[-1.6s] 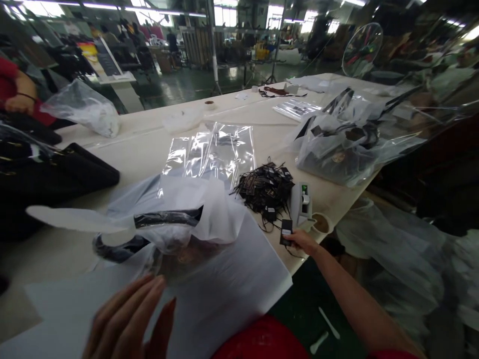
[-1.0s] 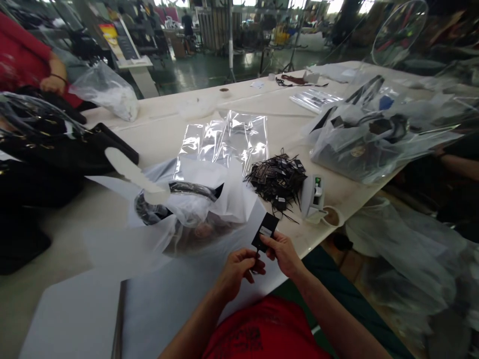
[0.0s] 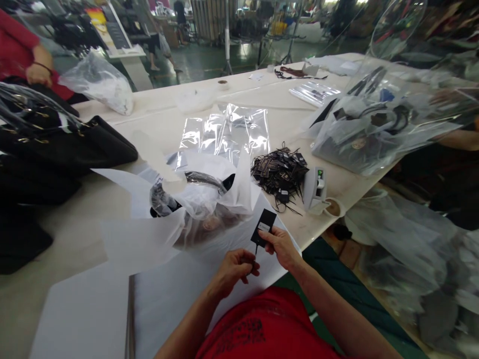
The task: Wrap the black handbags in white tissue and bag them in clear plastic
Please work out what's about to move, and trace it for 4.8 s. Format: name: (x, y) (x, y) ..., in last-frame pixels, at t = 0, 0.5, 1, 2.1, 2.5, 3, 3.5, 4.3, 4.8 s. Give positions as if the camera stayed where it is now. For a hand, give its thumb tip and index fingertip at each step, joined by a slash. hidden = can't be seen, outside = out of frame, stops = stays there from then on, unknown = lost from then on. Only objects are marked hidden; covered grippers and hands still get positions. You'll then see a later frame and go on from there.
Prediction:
black hang tag with cord: (263, 227) (272, 235) hidden (200, 249) (207, 236) (205, 251) (202, 267) (191, 256) (188, 232)
tissue-wrapped black handbag: (198, 209) (198, 209) (198, 209) (198, 209) (186, 211) (181, 213) stops
left hand: (252, 268)/(255, 260) (239, 262)/(240, 266) unknown
right hand: (258, 231)/(260, 234) (268, 234)/(266, 239) (242, 260)/(234, 256) (173, 219)/(177, 221) (182, 221)/(182, 227) (189, 228)/(193, 230) (193, 250)/(196, 242) (188, 265)/(188, 260) (184, 239)/(190, 239)

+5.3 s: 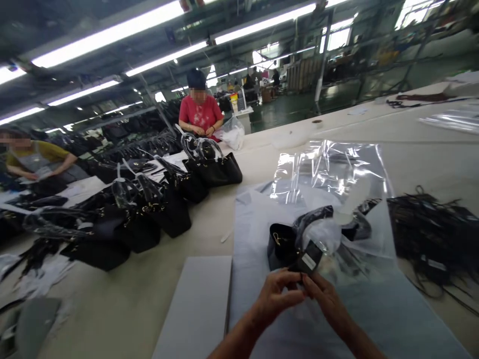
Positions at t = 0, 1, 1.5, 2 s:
black hang tag with cord: (308, 259) (308, 260) (257, 284) (334, 344)
left hand: (307, 295)/(310, 282) (296, 281)/(297, 274) (255, 303)/(253, 298) unknown
right hand: (301, 275)/(292, 276) (298, 293)/(302, 303) (311, 271)/(311, 273) (326, 300)/(323, 296)

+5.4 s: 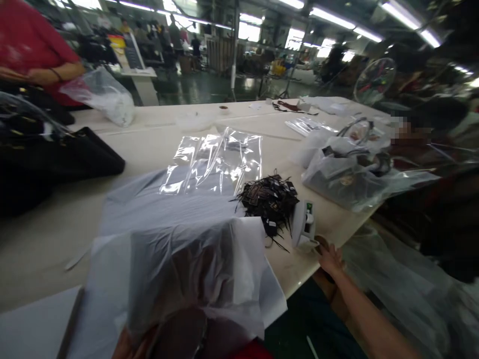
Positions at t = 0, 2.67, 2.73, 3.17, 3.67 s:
tissue-wrapped black handbag: hidden (191, 244) (192, 242) (179, 238) hidden
white padding sheet: (34, 327) (198, 260) (198, 255) (199, 238) hidden
clear plastic bag: (225, 162) (225, 162) (225, 162) (216, 165) (211, 175)
right hand: (326, 254)/(321, 245) (170, 301)/(173, 297) (180, 272)/(182, 268) (211, 197)/(208, 194) (205, 191)/(207, 193)

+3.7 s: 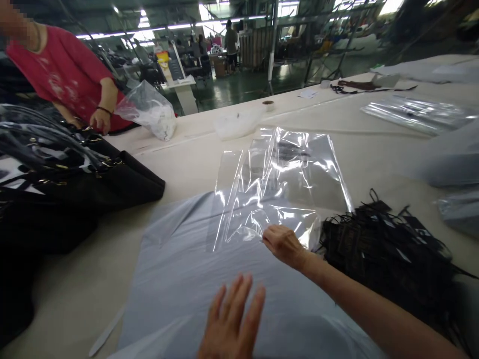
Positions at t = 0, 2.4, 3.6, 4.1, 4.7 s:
clear plastic bag: (266, 204) (255, 241) (252, 273) (256, 271) (258, 276)
left hand: (264, 314)/(259, 272) (183, 287)/(183, 291) outside outside outside
right hand: (263, 237)/(266, 241) (343, 296)/(343, 300) outside outside outside

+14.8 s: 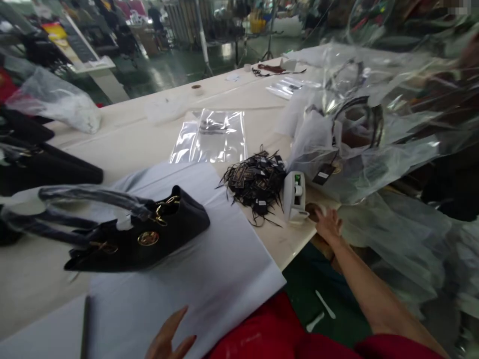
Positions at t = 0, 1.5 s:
left hand: (188, 338)/(192, 309) (203, 323)/(203, 325)
right hand: (321, 219)/(316, 212) (228, 305)/(239, 290)

